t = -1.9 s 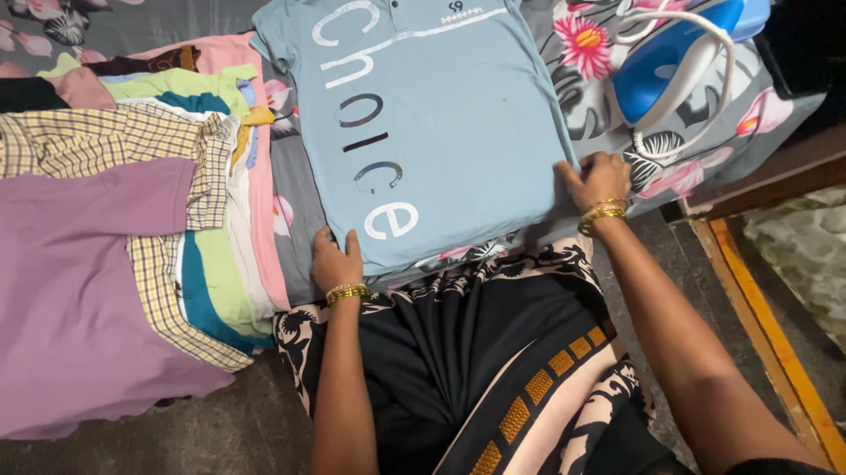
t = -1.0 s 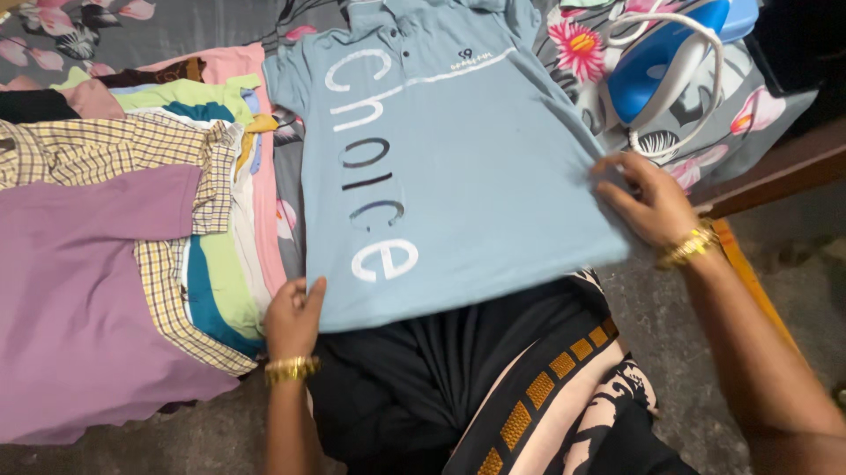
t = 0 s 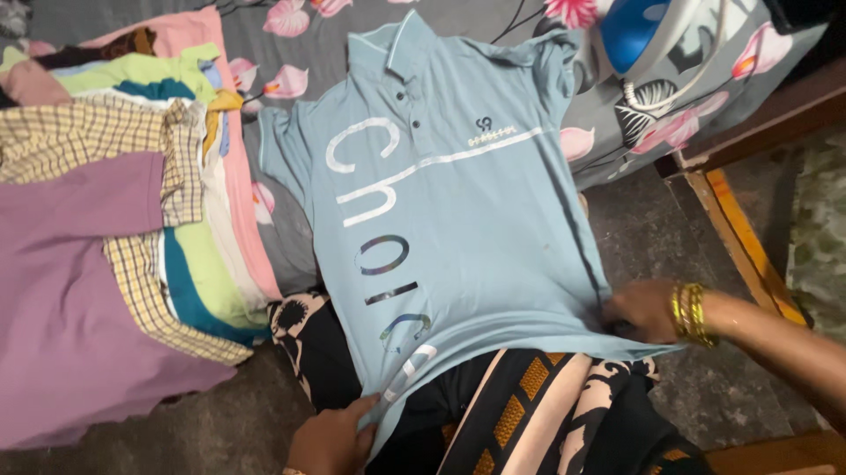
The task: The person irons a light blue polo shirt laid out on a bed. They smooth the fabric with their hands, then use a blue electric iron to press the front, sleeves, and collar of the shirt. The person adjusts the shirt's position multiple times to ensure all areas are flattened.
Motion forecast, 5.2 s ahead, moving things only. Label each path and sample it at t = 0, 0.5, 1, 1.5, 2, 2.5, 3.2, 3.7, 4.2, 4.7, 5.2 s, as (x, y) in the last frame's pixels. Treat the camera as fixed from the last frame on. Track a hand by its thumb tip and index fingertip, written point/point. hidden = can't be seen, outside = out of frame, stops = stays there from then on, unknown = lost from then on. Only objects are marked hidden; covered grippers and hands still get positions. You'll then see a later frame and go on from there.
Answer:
light blue polo shirt: (436, 198) (439, 181) (451, 174) (445, 175) (440, 173) (435, 173) (425, 162) (428, 172) stops
blue and white electric iron: (648, 29) (648, 29) (648, 29) (648, 29) (648, 29) (648, 29) (677, 19) (707, 118) (680, 202) (643, 163) (549, 72)
left hand: (370, 429)/(375, 400) (418, 280)/(403, 248) (538, 89)/(538, 55) (577, 74)/(566, 51) (582, 57)/(576, 46) (582, 46)/(588, 36) (589, 45)/(575, 42) (595, 99)/(592, 59) (540, 100)/(534, 65) (523, 103)/(503, 59) (477, 91)/(461, 53)
right hand: (628, 337)/(608, 318) (585, 95)/(587, 96) (595, 93)/(608, 95) (593, 104)/(620, 98) (586, 105)/(613, 100) (589, 96)/(604, 98) (662, 17)/(683, 14) (712, 117)/(712, 129) (721, 182)/(712, 191) (654, 146)/(659, 159) (530, 68)/(561, 58)

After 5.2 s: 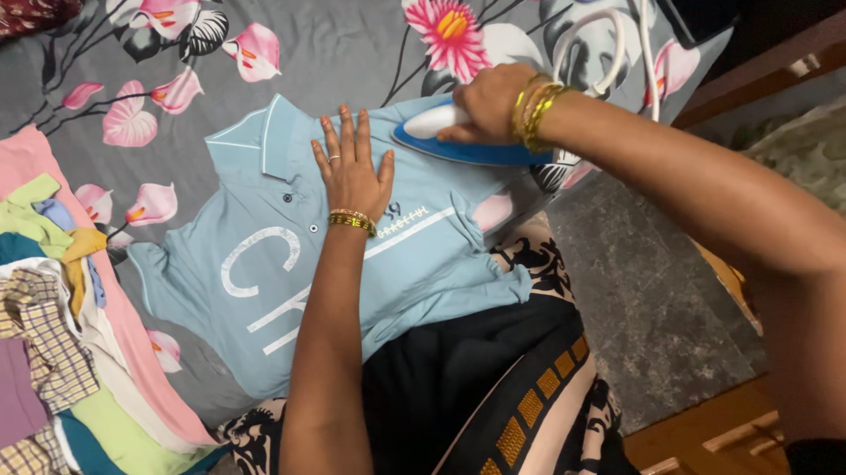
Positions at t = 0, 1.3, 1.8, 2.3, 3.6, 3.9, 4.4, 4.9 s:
blue and white electric iron: (469, 135) (543, 90) (584, 125) (638, 188) (278, 255) (261, 271) (251, 278) (208, 255)
left hand: (391, 154)/(360, 111) (397, 157)/(350, 105) (381, 157)/(334, 106) (163, 310)/(149, 312) (134, 304)/(115, 280) (138, 303)/(105, 284) (141, 303)/(97, 280) (141, 305)/(91, 281)
right hand: (445, 140)/(480, 112) (511, 52)/(558, 56) (556, 84)/(606, 98) (631, 166)/(648, 179) (217, 243)/(258, 258) (195, 267)/(241, 273) (176, 274)/(224, 274) (120, 252)/(177, 262)

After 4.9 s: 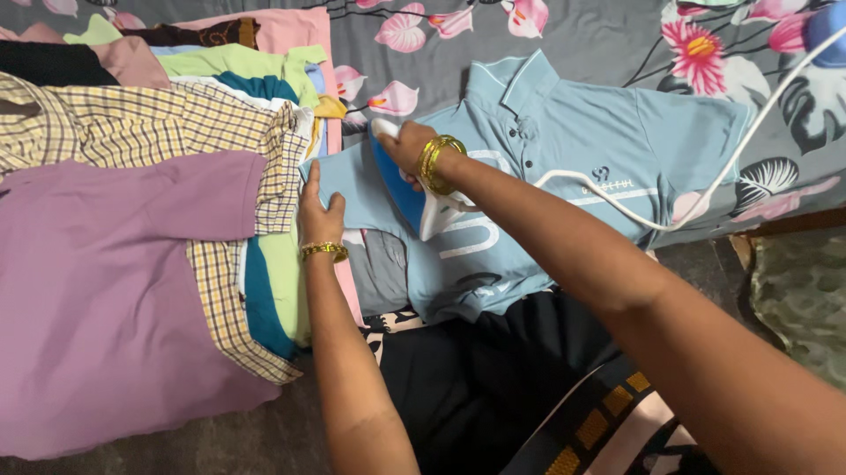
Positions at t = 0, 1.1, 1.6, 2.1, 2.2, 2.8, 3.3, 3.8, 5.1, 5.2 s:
light blue polo shirt: (535, 211) (535, 211) (535, 211) (535, 211) (535, 211) (526, 227) (528, 229) (529, 235) (535, 228) (535, 228)
blue and white electric iron: (410, 178) (462, 192) (460, 267) (492, 302) (503, 312) (458, 283) (463, 284) (514, 342) (587, 166) (595, 160)
left hand: (337, 197)/(313, 161) (335, 194)/(312, 159) (339, 180)/(320, 141) (336, 191)/(298, 167) (337, 210)/(295, 198) (386, 236)/(377, 245) (383, 234)/(372, 244) (376, 243)/(366, 248) (463, 232)/(430, 203) (463, 233)/(430, 203)
right hand: (378, 138)/(403, 167) (432, 152)/(458, 181) (433, 264)/(453, 254) (465, 334)/(471, 309) (480, 339)/(488, 318) (438, 271)/(457, 264) (428, 298)/(443, 271) (494, 354)/(506, 330) (575, 121)/(593, 147) (585, 113)/(604, 141)

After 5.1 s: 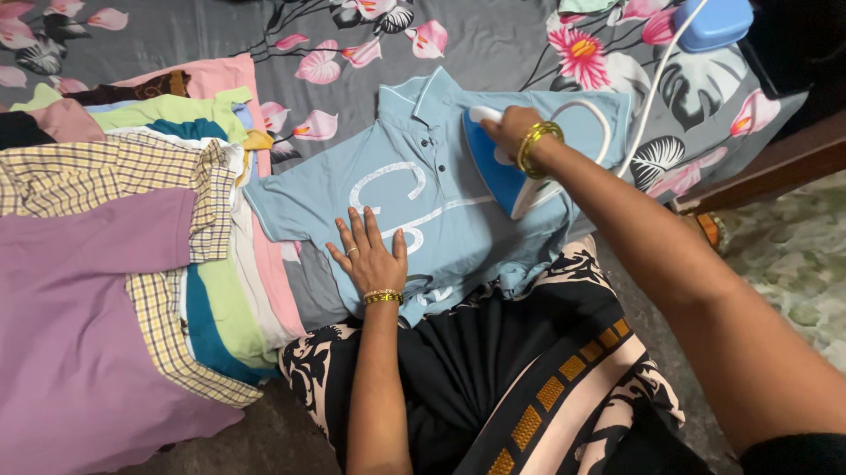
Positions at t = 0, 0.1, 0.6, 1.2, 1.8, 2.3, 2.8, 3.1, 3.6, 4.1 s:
blue and white electric iron: (502, 158) (508, 152) (533, 158) (574, 129) (617, 123) (668, 165) (706, 82) (690, 46) (682, 34) (681, 20)
left hand: (399, 231)/(365, 209) (398, 232)/(365, 209) (398, 234)/(364, 210) (397, 234)/(364, 211) (398, 237)/(365, 213) (396, 238)/(364, 214) (395, 242)/(363, 218) (394, 240)/(362, 217) (394, 238)/(363, 214) (368, 215)/(348, 202)
right hand: (482, 120)/(505, 141) (489, 111)/(513, 134) (516, 120)/(540, 139) (562, 88)/(586, 114) (611, 86)/(640, 95) (662, 126)/(684, 149) (723, 71)/(734, 77) (680, 82)/(700, 60) (666, 80)/(689, 53) (672, 61)/(700, 30)

